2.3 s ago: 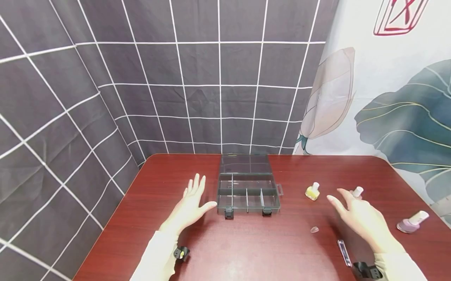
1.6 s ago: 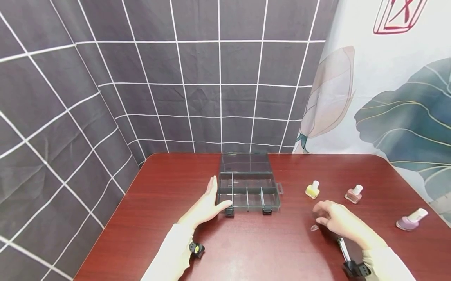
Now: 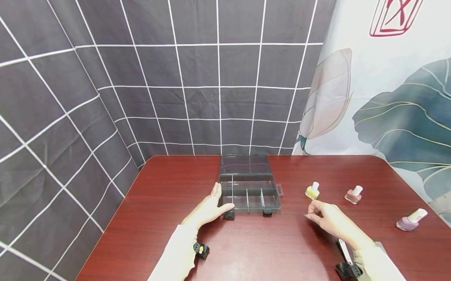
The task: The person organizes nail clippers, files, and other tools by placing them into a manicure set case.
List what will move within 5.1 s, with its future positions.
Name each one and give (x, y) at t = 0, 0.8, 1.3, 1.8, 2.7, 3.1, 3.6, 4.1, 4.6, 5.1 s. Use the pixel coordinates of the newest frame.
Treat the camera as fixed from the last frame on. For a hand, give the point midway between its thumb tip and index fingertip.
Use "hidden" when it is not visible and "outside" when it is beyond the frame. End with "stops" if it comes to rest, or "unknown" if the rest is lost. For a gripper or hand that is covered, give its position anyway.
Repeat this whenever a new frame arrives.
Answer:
small pink artificial nail: (306, 215) (288, 205) (278, 200) (269, 197) (248, 195) (238, 194) (227, 194) (224, 198) hidden hidden
right hand: (312, 217) (295, 207) (284, 202) (274, 198) (252, 196) (242, 195) (230, 195) (227, 198) (233, 195) (245, 195)

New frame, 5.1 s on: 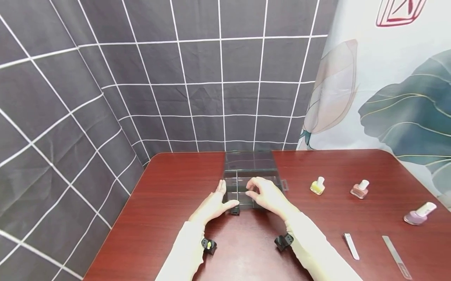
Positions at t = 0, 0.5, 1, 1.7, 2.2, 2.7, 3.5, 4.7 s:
silver nail clipper: (351, 246) (351, 246) (351, 246) (351, 246) hidden hidden (349, 241) (336, 231)
right hand: (250, 192) (262, 196) (277, 203) (294, 214) (307, 221) (323, 229) (347, 241) (342, 235)

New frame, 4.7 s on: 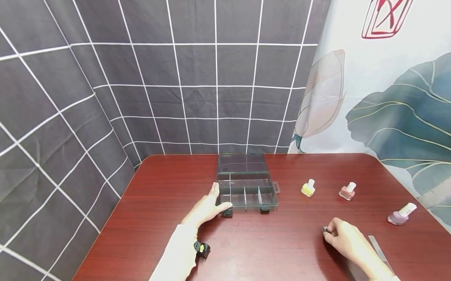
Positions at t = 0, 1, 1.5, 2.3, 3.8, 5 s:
silver nail clipper: (327, 230) (299, 212) (281, 202) (248, 194) hidden (238, 202)
right hand: (332, 235) (304, 216) (286, 206) (251, 197) (237, 196) (251, 198)

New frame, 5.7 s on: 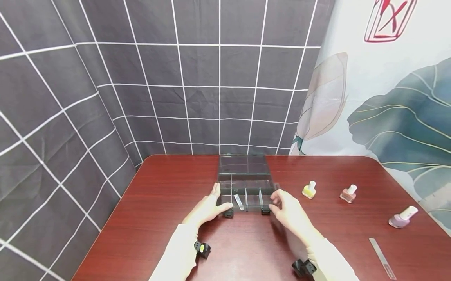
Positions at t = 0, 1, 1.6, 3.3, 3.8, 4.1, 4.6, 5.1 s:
flat metal nail file: (382, 258) (382, 258) hidden hidden hidden hidden (353, 237) (337, 224)
right hand: (275, 204) (322, 213) (342, 217) unknown

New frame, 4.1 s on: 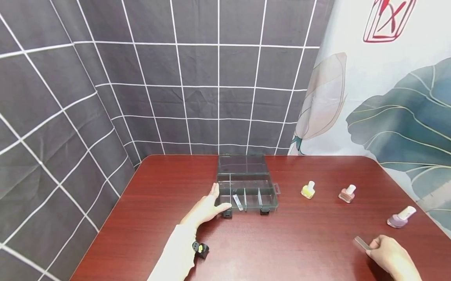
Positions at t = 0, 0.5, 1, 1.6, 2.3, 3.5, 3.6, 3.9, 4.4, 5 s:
flat metal nail file: hidden (352, 237) (337, 224) (315, 212) (291, 194) (253, 181) (251, 181) (249, 184) hidden hidden

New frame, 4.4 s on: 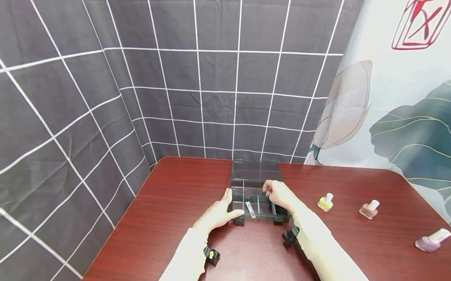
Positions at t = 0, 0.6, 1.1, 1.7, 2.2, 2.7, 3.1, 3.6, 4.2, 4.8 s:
yellow nail polish bottle: (326, 203) (326, 203) (326, 203) (326, 203) (326, 203) (326, 202) (323, 200) (319, 195) (305, 187) (283, 180)
right hand: (271, 193) (285, 190) (302, 194) (330, 200) (337, 202) (331, 204) (327, 205) (323, 199) (310, 189) (287, 184)

